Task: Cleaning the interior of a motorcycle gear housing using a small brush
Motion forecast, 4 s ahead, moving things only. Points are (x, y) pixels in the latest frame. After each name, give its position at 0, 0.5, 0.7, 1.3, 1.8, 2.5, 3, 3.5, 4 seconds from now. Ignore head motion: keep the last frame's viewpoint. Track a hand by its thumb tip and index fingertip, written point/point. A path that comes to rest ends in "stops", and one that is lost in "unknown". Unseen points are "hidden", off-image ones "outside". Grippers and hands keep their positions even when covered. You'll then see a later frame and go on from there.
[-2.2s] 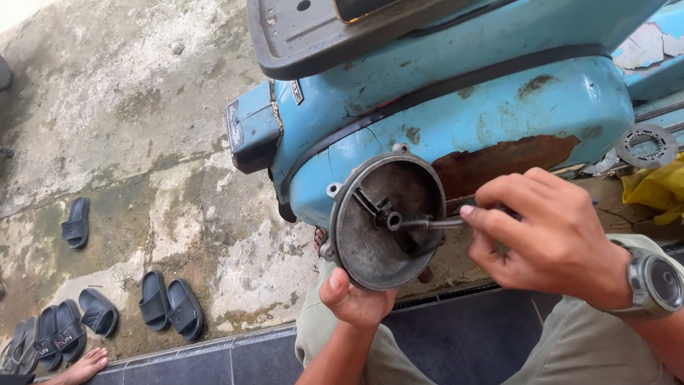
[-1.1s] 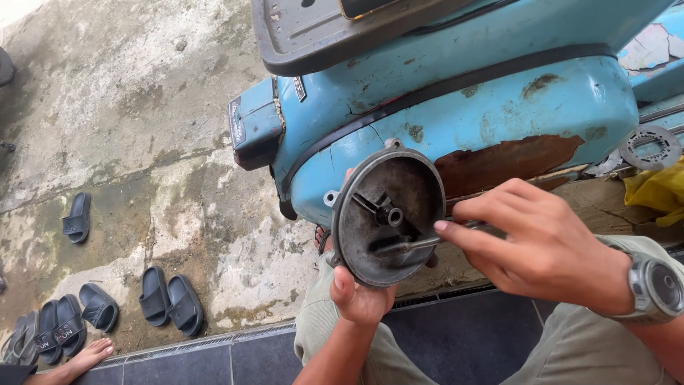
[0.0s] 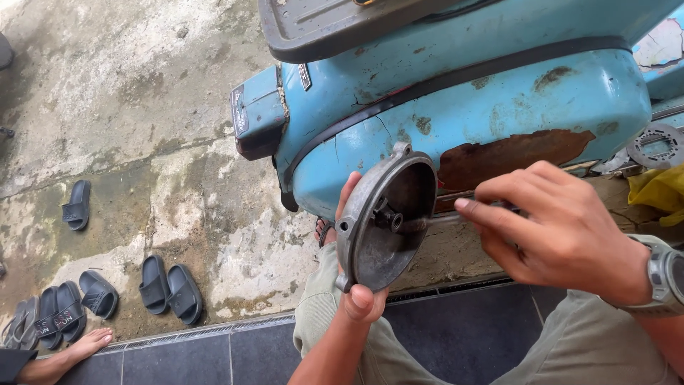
round grey metal gear housing: (387, 221) (388, 222) (388, 220) (391, 219) (391, 218) (386, 210) (395, 210) (386, 208) (400, 209)
small toothbrush: (447, 217) (442, 242) (433, 231) (439, 221) (438, 217) (428, 225) (420, 235) (420, 243) (405, 226)
left hand: (353, 286)/(356, 180) (361, 294)/(357, 174) (361, 285)/(366, 180) (351, 280)/(359, 210) (343, 279)/(349, 211) (339, 272)/(379, 193) (343, 273)/(402, 206) (336, 272)/(379, 193) (348, 267)/(404, 205)
right hand: (476, 222)/(459, 203) (471, 235)/(453, 220) (468, 231)/(446, 216) (475, 216)/(450, 203) (466, 217)/(449, 203) (453, 225)/(443, 216) (447, 243)/(436, 227) (444, 257)/(431, 237) (434, 252)/(419, 230)

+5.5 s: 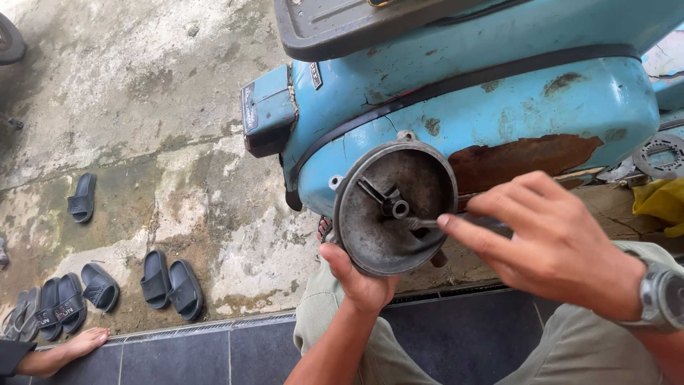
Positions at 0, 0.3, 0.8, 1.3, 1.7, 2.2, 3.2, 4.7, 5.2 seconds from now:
round grey metal gear housing: (395, 209) (398, 212) (397, 218) (391, 223) (392, 227) (395, 229) (403, 222) (403, 213) (414, 221)
small toothbrush: (432, 222) (436, 220) (436, 225) (433, 243) (436, 239) (431, 250) (464, 193) (455, 202) (463, 193)
left hand: (324, 248)/(380, 182) (329, 255)/(380, 189) (339, 278)/(378, 204) (344, 311)/(364, 173) (365, 327)/(366, 182) (383, 328)/(370, 184) (383, 305)/(372, 174) (337, 236)/(375, 191) (343, 233)/(391, 189)
right hand: (475, 232)/(445, 218) (481, 229)/(450, 216) (489, 230)/(452, 221) (477, 241)/(449, 230) (474, 243)/(446, 230) (473, 246)/(449, 235) (492, 210)/(478, 190) (497, 207)/(478, 192) (502, 200)/(481, 184)

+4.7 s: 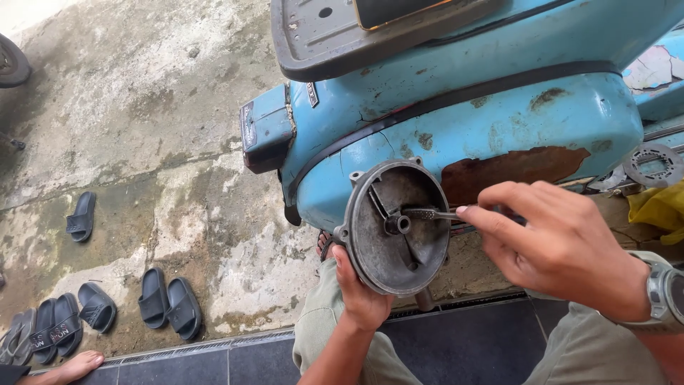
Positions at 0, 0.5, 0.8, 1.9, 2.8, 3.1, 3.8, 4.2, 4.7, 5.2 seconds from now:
round grey metal gear housing: (398, 227) (409, 234) (417, 238) (412, 240) (418, 239) (418, 239) (417, 241) (412, 239) (407, 239) (403, 239)
small toothbrush: (447, 215) (454, 206) (458, 210) (452, 216) (461, 210) (459, 207) (469, 193) (471, 197) (469, 191) (449, 214)
left hand: (334, 250)/(370, 205) (339, 247)/(385, 203) (347, 245)/(400, 204) (340, 244)/(377, 203) (345, 229)/(396, 192) (345, 229)/(400, 193) (347, 234)/(401, 197) (341, 237)/(386, 198) (336, 241)/(371, 202) (332, 245)/(370, 207)
right hand: (488, 219)/(468, 204) (492, 212)/(471, 197) (489, 216)/(473, 204) (486, 234)/(466, 215) (491, 218)/(483, 204) (490, 219)/(481, 203) (493, 209)/(488, 196) (498, 208)/(490, 196) (493, 209)/(485, 190) (482, 222)/(472, 206)

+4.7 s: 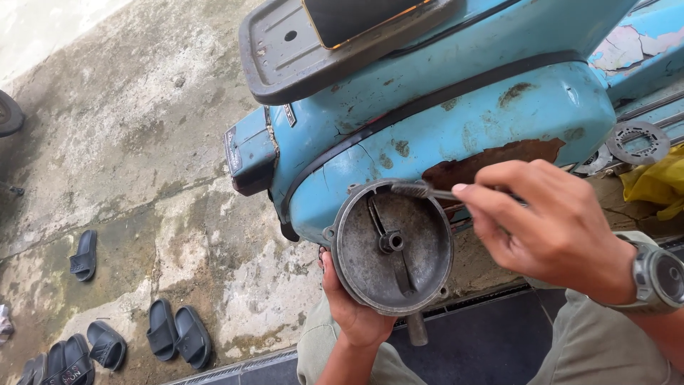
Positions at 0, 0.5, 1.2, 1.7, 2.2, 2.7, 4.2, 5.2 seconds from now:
round grey metal gear housing: (392, 247) (389, 248) (389, 250) (388, 254) (383, 248) stops
small toothbrush: (442, 195) (427, 220) (446, 209) (433, 225) (420, 235) (422, 239) (445, 222) (421, 225)
left hand: (322, 257)/(354, 214) (319, 262)/(353, 219) (326, 277)/(353, 256) (329, 288)/(353, 308) (322, 278)/(345, 303) (312, 278)/(338, 219) (323, 290)/(349, 229) (316, 277)/(357, 228)
right hand: (469, 210)/(457, 193) (459, 224)/(447, 210) (468, 222)/(459, 209) (458, 239)/(447, 225) (450, 240)/(435, 229) (452, 250)/(437, 232) (478, 241)/(461, 226) (459, 241)/(439, 223)

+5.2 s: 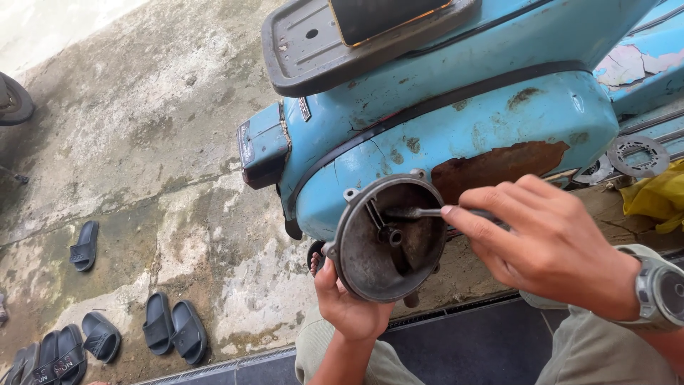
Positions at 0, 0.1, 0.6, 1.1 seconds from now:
small toothbrush: (432, 212) (436, 204) (428, 223) (427, 228)
right hand: (467, 228)/(450, 209) (468, 225)/(454, 205) (463, 238)/(447, 223) (460, 238)/(446, 226)

